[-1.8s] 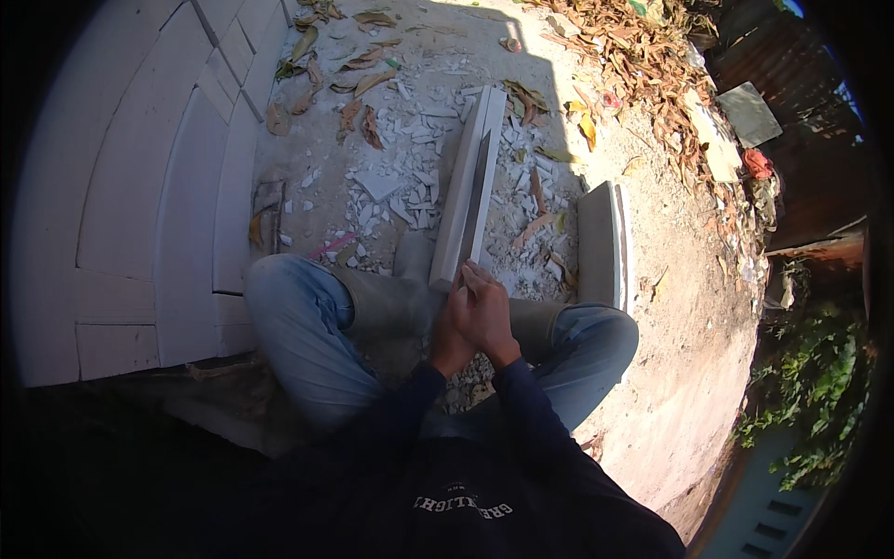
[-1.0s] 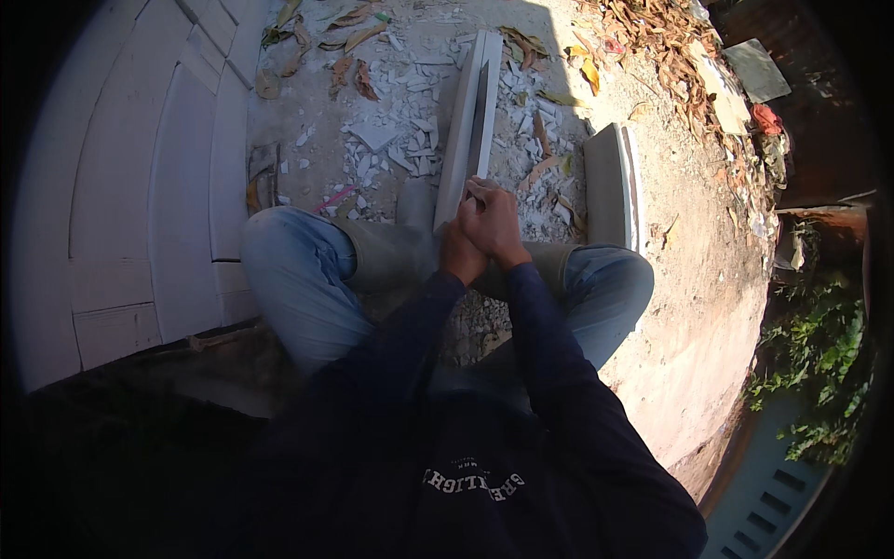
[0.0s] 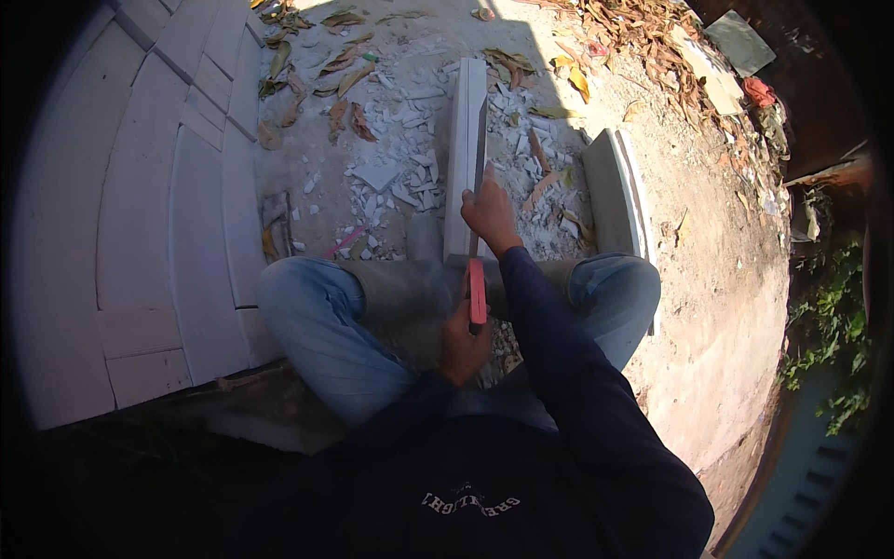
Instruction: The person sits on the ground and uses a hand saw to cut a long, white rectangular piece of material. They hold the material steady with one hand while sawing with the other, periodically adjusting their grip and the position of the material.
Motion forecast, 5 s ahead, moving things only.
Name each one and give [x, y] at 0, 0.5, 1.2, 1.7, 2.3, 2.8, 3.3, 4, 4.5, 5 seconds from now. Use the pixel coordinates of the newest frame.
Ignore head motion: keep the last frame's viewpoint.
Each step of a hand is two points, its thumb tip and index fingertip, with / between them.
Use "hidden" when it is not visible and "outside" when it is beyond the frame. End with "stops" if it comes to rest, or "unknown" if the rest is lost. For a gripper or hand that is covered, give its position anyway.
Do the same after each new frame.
hand saw with red handle: [475, 235] [477, 170] [474, 174] [475, 184] [474, 169] [473, 171] [471, 182] [471, 243] [465, 257] [467, 269]
left hand: [485, 318]/[481, 304] [489, 232]/[484, 219] [494, 234]/[490, 222] [499, 249]/[495, 240] [495, 230]/[490, 222] [495, 232]/[490, 223] [490, 252]/[483, 239] [493, 317]/[489, 308] [487, 333]/[482, 323] [485, 339]/[483, 330]
right hand: [468, 196]/[493, 166] [465, 137]/[481, 101] [470, 142]/[483, 107] [475, 155]/[485, 118] [473, 137]/[485, 101] [473, 143]/[484, 108] [471, 151]/[484, 118] [473, 203]/[487, 161] [472, 216]/[487, 172] [468, 225]/[486, 179]

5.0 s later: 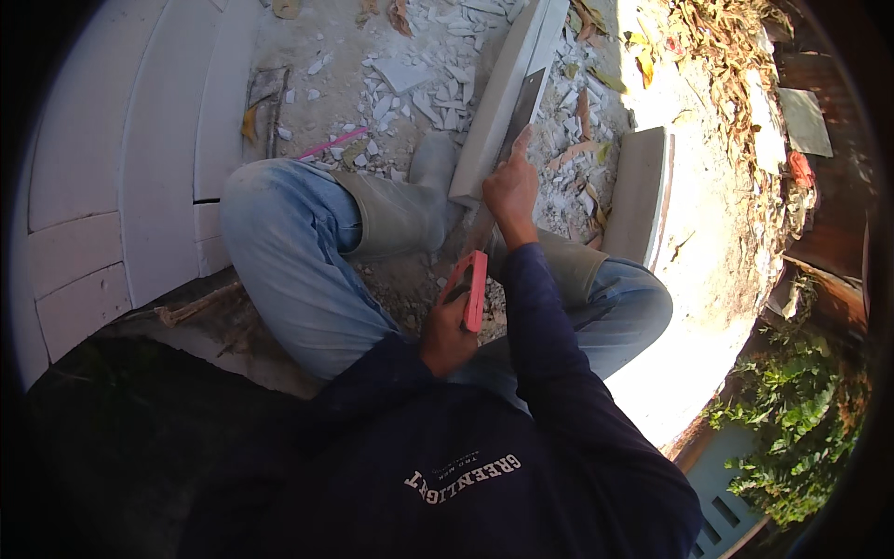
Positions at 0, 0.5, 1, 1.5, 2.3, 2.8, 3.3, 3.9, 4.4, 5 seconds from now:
hand saw with red handle: [485, 217] [479, 221] [486, 212] [486, 214] [500, 180] [503, 180] [508, 152] [500, 178] [507, 162] [487, 211]
left hand: [483, 304]/[483, 292] [472, 306]/[472, 299] [472, 300]/[473, 300] [476, 305]/[481, 293] [490, 277]/[488, 278] [486, 279]/[486, 278] [498, 252]/[500, 250] [488, 272]/[489, 270] [494, 253]/[495, 255] [478, 303]/[478, 303]
right hand: [499, 165]/[538, 124] [495, 170]/[533, 129] [498, 166]/[538, 124] [500, 165]/[536, 124] [509, 138]/[547, 100] [509, 142]/[547, 103] [517, 120]/[550, 82] [507, 136]/[543, 97] [514, 122]/[547, 85] [504, 161]/[537, 123]

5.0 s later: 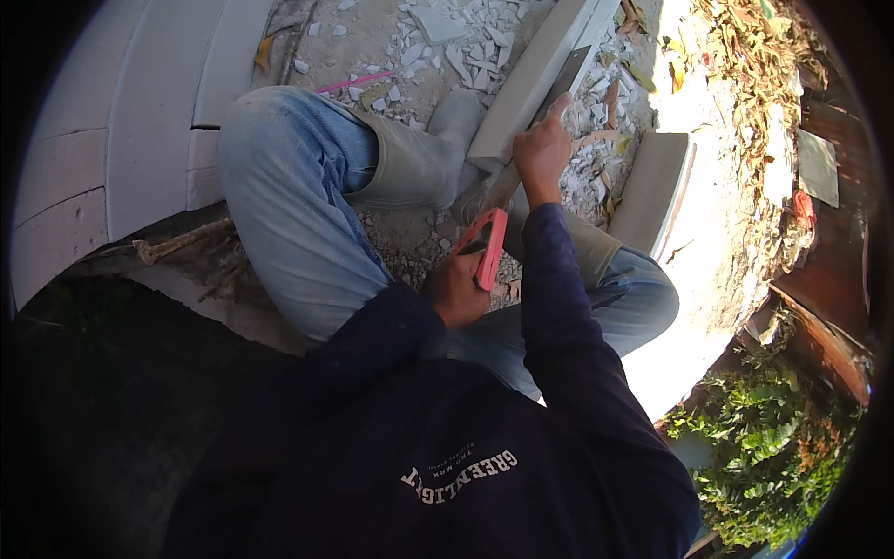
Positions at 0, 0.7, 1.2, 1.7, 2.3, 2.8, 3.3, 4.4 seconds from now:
hand saw with red handle: [508, 179] [534, 131] [542, 118] [552, 119] [537, 140] [547, 127] [563, 99] [560, 92]
left hand: [486, 272]/[486, 272] [499, 232]/[500, 236] [502, 224]/[502, 220] [524, 223]/[515, 188] [507, 244]/[513, 212] [512, 225]/[519, 209] [501, 222]/[504, 216] [546, 185]/[545, 180]
right hand: [532, 132]/[573, 101] [546, 150]/[552, 147] [516, 154]/[531, 150] [491, 184]/[534, 162] [507, 181]/[553, 154] [510, 167]/[563, 130] [520, 143]/[572, 109] [568, 89]/[604, 66]

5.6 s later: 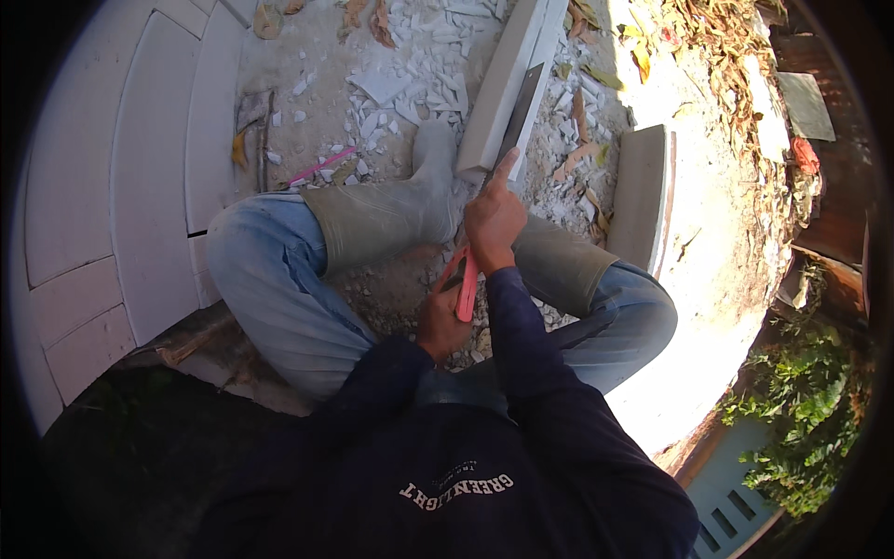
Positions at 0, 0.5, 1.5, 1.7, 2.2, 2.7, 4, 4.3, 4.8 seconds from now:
hand saw with red handle: [497, 165] [490, 182] [492, 175] [512, 131] [515, 125] [505, 140] [512, 170] stops
left hand: [474, 292]/[478, 289] [471, 305]/[472, 304] [464, 310]/[465, 313] [474, 288]/[476, 290] [483, 278]/[484, 278] [463, 295]/[466, 293] [481, 299]/[483, 282] [479, 295]/[478, 284] [480, 294]/[477, 286]
right hand: [489, 194]/[522, 151] [492, 192]/[524, 154] [483, 206]/[519, 163] [492, 171]/[529, 130] [495, 166]/[532, 125] [478, 189]/[519, 146] [491, 215]/[521, 176] [489, 219]/[517, 182] [483, 225]/[516, 183]

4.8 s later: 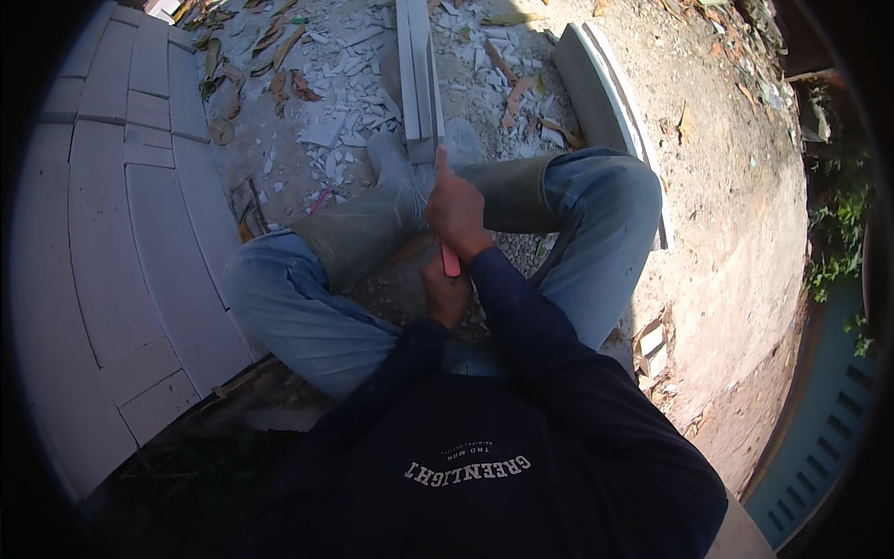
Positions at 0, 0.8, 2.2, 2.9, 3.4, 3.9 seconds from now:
hand saw with red handle: [437, 137] [436, 103] [443, 145] [310, 62] [314, 98] [430, 111]
long white block: [418, 67] [418, 67] [418, 67] [418, 52] [421, 120] [417, 121]
left hand: [464, 254]/[460, 248] [470, 225]/[465, 213] [465, 281]/[460, 277] [329, 143]/[330, 148] [350, 168]/[352, 180] [473, 187]/[459, 174]
right hand: [439, 195]/[448, 146] [441, 157]/[453, 106] [432, 174]/[458, 131] [415, 138]/[456, 106] [418, 237]/[461, 205] [408, 173]/[440, 134]

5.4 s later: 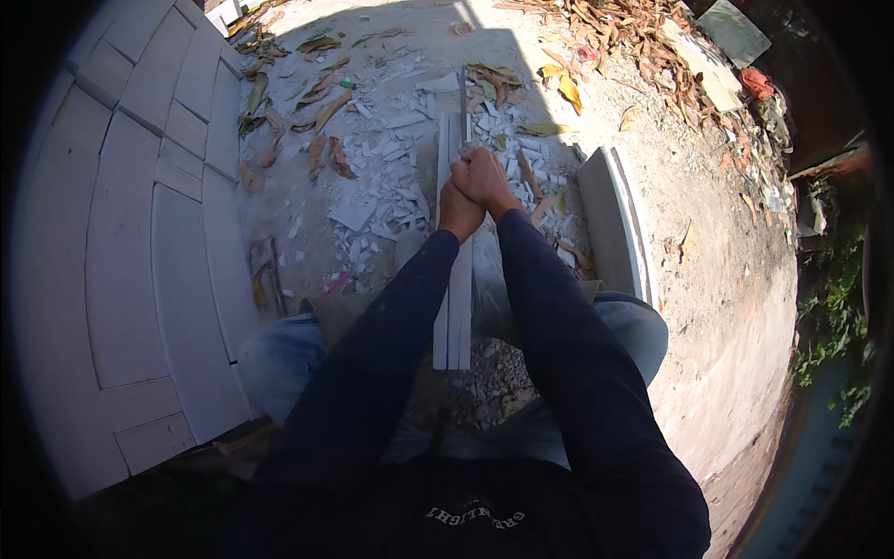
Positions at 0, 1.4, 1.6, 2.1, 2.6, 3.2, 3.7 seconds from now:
hand saw with red handle: [464, 133] [459, 204] [459, 170] [457, 204] [459, 228] [459, 227] [460, 244]
left hand: [488, 190]/[477, 171] [489, 272]/[471, 252] [488, 249]/[472, 229] [491, 271]/[470, 249] [490, 295]/[468, 272] [490, 295]/[466, 270] [490, 302]/[468, 278]
right hand: [457, 166]/[463, 158] [458, 257]/[460, 237] [456, 224]/[458, 214] [460, 254]/[460, 235] [455, 291]/[457, 266] [458, 279]/[457, 257] [458, 310]/[458, 284]

